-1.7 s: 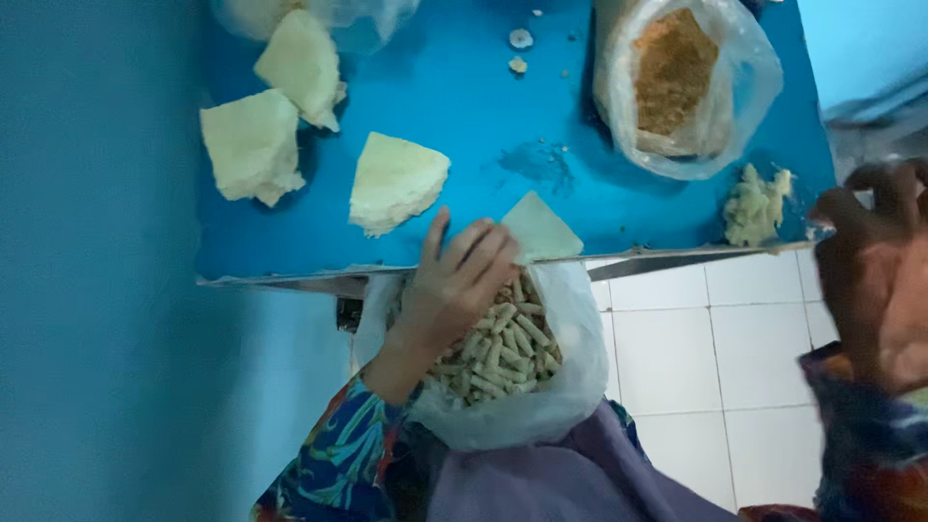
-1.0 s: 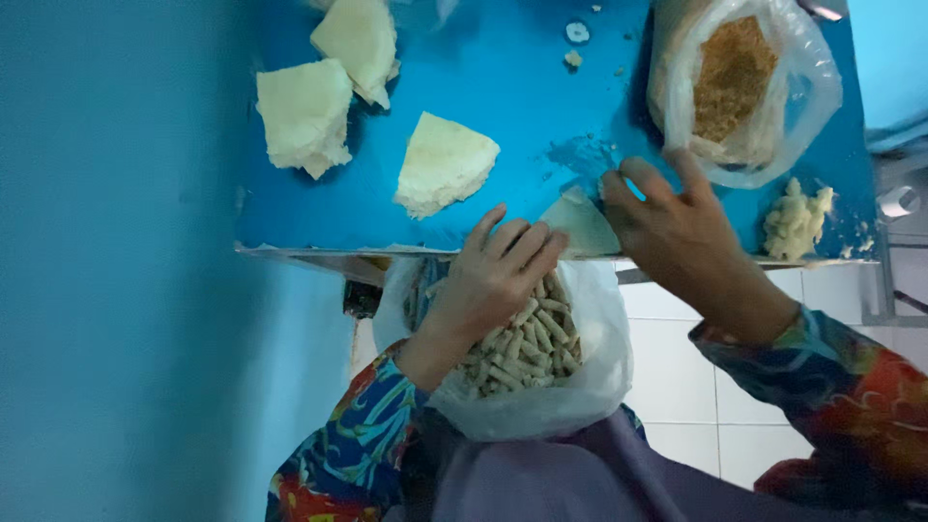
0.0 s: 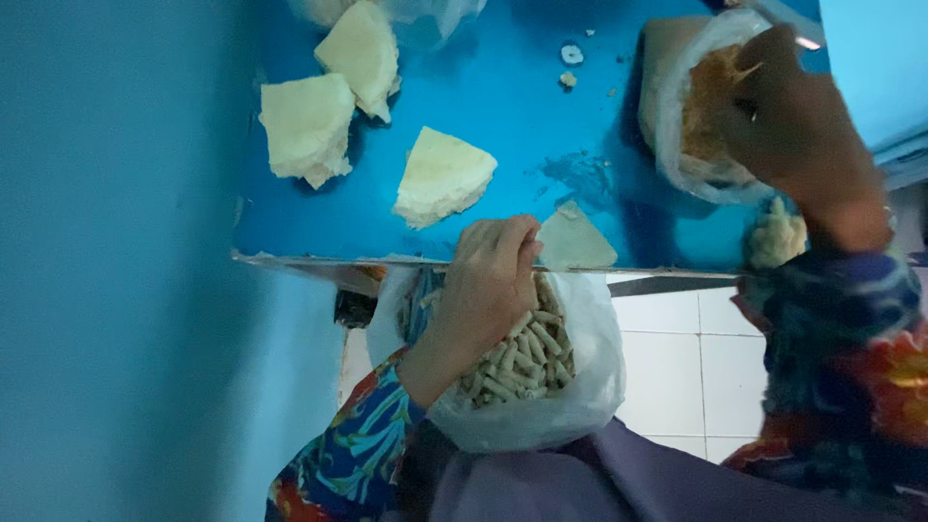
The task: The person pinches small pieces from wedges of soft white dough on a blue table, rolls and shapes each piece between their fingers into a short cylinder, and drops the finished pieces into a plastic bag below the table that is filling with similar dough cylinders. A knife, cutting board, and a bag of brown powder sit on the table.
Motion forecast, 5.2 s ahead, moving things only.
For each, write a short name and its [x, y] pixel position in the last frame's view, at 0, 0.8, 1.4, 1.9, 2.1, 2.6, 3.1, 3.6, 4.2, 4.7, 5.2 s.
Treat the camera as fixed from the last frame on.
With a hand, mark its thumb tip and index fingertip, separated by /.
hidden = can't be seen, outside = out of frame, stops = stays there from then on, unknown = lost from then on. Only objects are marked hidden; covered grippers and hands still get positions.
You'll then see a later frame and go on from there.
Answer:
thin triangular dough wrapper: [574, 241] [574, 241] [573, 235] [572, 228] [570, 237] [569, 233] [573, 217] [572, 228] hidden hidden hidden
thin triangular dough wrapper: hidden hidden hidden hidden hidden hidden hidden hidden [445, 166] [453, 146] [526, 179]
left hand: [539, 248]/[535, 230] [549, 251]/[547, 242] [551, 273]/[566, 252] [550, 238]/[559, 238] [545, 240]/[552, 232] [543, 232]/[555, 227] [542, 234]/[550, 227] [581, 268]/[557, 217] [407, 189]/[398, 153] [449, 182]/[405, 138] [512, 199]/[512, 185]
right hand: [712, 114]/[742, 58] [615, 250]/[623, 199] [607, 249]/[617, 192] [585, 246]/[576, 177] [574, 241]/[575, 154] [583, 232]/[591, 154] [599, 237]/[582, 183] [605, 261]/[585, 204] [518, 223]/[499, 136] [478, 141]/[470, 68] [551, 225]/[588, 161]

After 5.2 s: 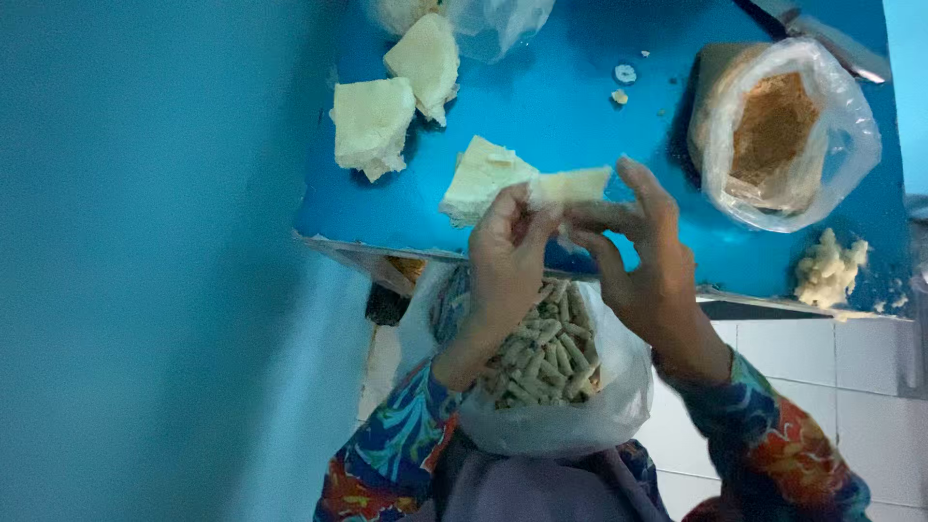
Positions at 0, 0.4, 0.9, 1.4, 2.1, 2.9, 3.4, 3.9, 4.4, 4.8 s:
thin triangular dough wrapper: [568, 188] [597, 207] [699, 181] [611, 243] stops
left hand: [553, 206]/[555, 194] [567, 230]/[581, 226] [446, 179]/[432, 155] [578, 278]/[586, 255] [568, 278]/[578, 255] [570, 280]/[576, 255] [577, 246]/[573, 239] [573, 259]/[570, 240] [574, 258]/[572, 242] [579, 263]/[589, 246]
right hand: [589, 235]/[632, 175] [590, 242]/[666, 174] [730, 198]/[808, 133] [668, 239]/[622, 206] [635, 276]/[596, 225] [691, 248]/[655, 247] [721, 139]/[757, 101] [618, 238]/[624, 202] [642, 255]/[639, 197] [647, 254]/[647, 191]

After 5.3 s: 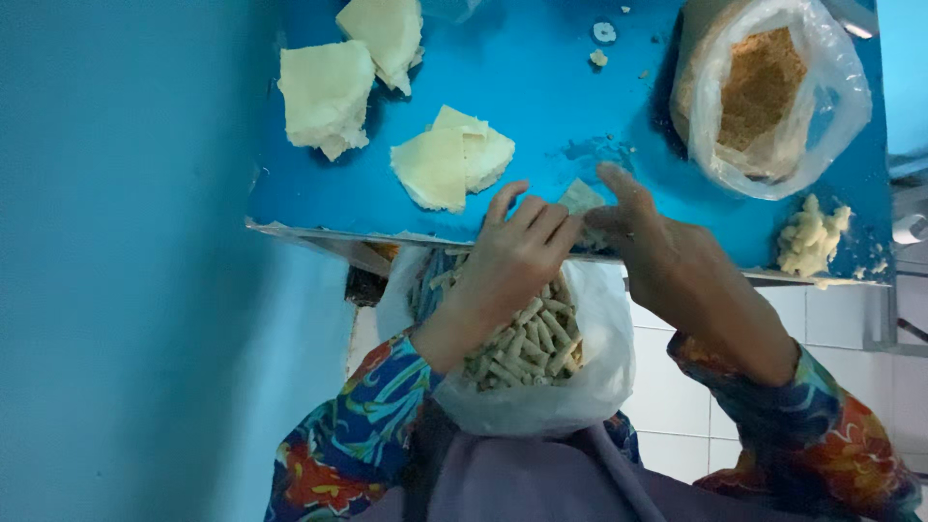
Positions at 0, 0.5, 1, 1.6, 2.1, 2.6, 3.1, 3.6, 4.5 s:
thin triangular dough wrapper: [583, 213] [587, 217] [576, 209] [578, 219] [572, 198] hidden hidden hidden hidden
thin triangular dough wrapper: [431, 170] [431, 170] [431, 170] [431, 170] [431, 170] [442, 165] [437, 164] [484, 166] [496, 168]
left hand: [562, 234]/[570, 222] [559, 220]/[567, 211] [570, 203]/[562, 197] [548, 221]/[553, 218] [585, 231]/[562, 161] [429, 178]/[413, 166] [390, 154]/[400, 138] [471, 165]/[480, 150] [492, 173]/[480, 143]
right hand: [617, 250]/[611, 176] [592, 209]/[574, 129] [593, 207]/[587, 124] [599, 225]/[590, 153] [623, 244]/[589, 167] [547, 219]/[535, 126] [474, 156]/[475, 67] [508, 193]/[532, 93] [525, 164]/[547, 89]

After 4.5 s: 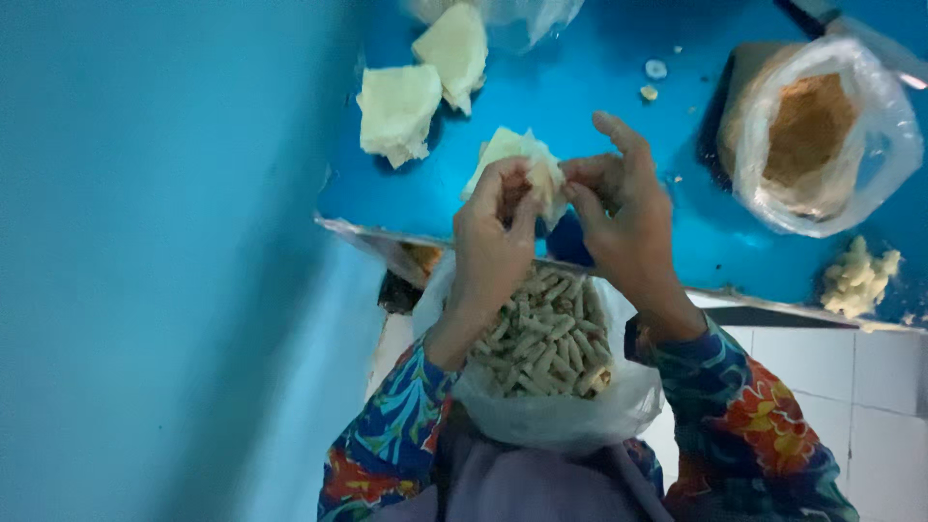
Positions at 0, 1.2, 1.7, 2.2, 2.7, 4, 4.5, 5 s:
thin triangular dough wrapper: [545, 186] [625, 224] [620, 233] [626, 230] [628, 231] [620, 230] [604, 237] [628, 231]
left hand: [539, 190]/[530, 162] [591, 275]/[595, 258] [581, 280]/[591, 251] [582, 277]/[600, 254] [580, 275]/[602, 256] [593, 251]/[587, 228] [590, 244]/[577, 235] [598, 245]/[589, 245]
right hand: [571, 185]/[598, 117] [918, 293]/[917, 246] outside/[893, 279] [699, 239]/[665, 222] [654, 218]/[620, 189] [763, 157]/[791, 102] [608, 242]/[616, 208] [663, 237]/[674, 182]

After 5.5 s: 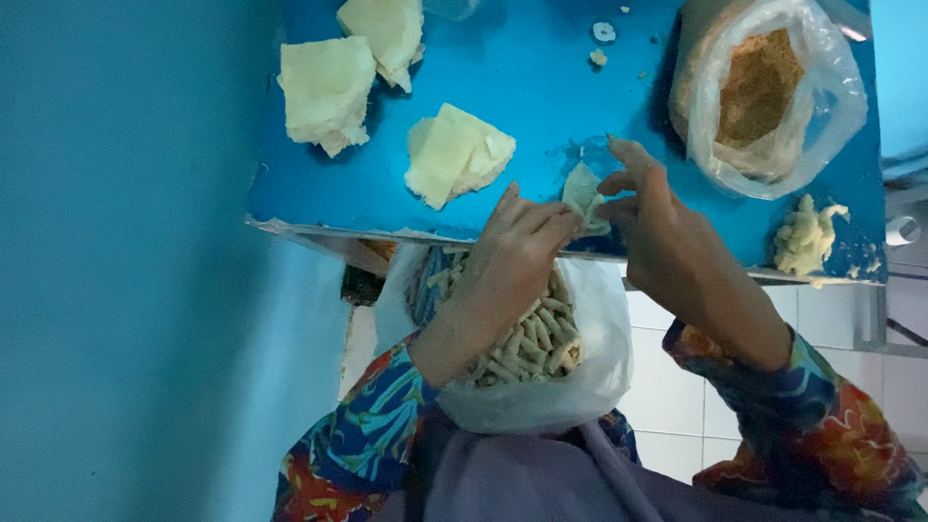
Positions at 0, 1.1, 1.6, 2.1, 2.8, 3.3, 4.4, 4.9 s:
thin triangular dough wrapper: [586, 204] [578, 201] [576, 184] [576, 192] hidden hidden hidden hidden
thin triangular dough wrapper: [441, 160] [441, 160] [441, 160] [441, 160] [468, 149] [694, 113] [591, 207] [588, 191]
left hand: [557, 244]/[572, 225] [565, 196]/[564, 190] [546, 205]/[557, 188] [575, 230]/[569, 166] [441, 156]/[440, 146] [484, 192]/[489, 177] [558, 223]/[564, 209] [586, 247]/[587, 204]
right hand: [619, 241]/[620, 147] [596, 197]/[598, 111] [600, 207]/[596, 134] [618, 237]/[596, 163] [531, 185]/[573, 25] [681, 139]/[749, 31] [620, 211]/[681, 130] [610, 214]/[675, 140]

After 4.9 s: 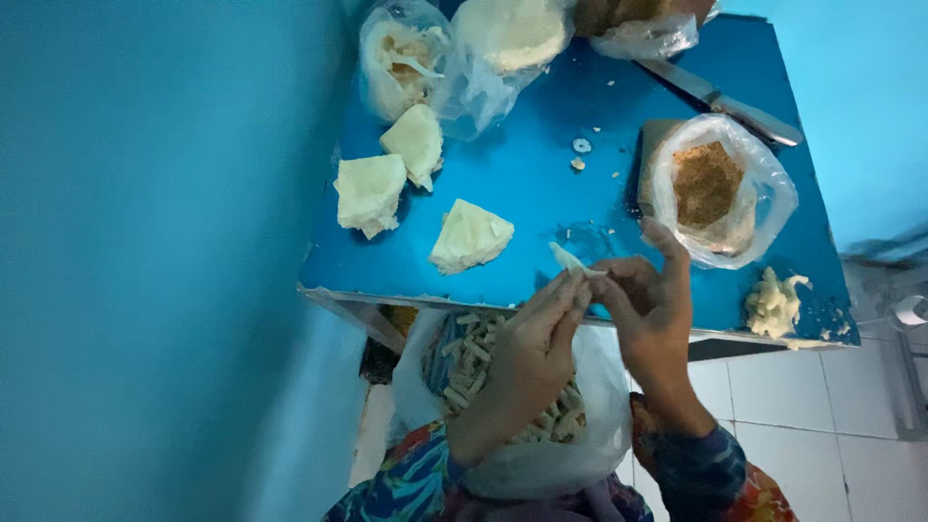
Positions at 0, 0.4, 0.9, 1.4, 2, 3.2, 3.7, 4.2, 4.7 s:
thin triangular dough wrapper: [576, 264] [589, 283] [573, 276] [583, 283] [585, 282] [575, 282] [575, 282] [562, 288] [580, 280]
thin triangular dough wrapper: hidden [526, 270] [460, 232] [466, 237] stops
left hand: [577, 309]/[575, 274] [522, 266]/[509, 253] [525, 275]/[533, 248] [551, 321]/[563, 302] [551, 319]/[561, 300] [553, 304]/[537, 284] [539, 290]/[535, 273] [548, 304]/[547, 283] [550, 297]/[556, 288]
right hand: [596, 283]/[642, 223] [631, 276]/[651, 227] [625, 263]/[664, 201] [614, 274]/[565, 256] [608, 279]/[555, 253] [742, 216]/[706, 198] [678, 205]/[688, 160] [565, 287]/[553, 242] [615, 283]/[611, 228]

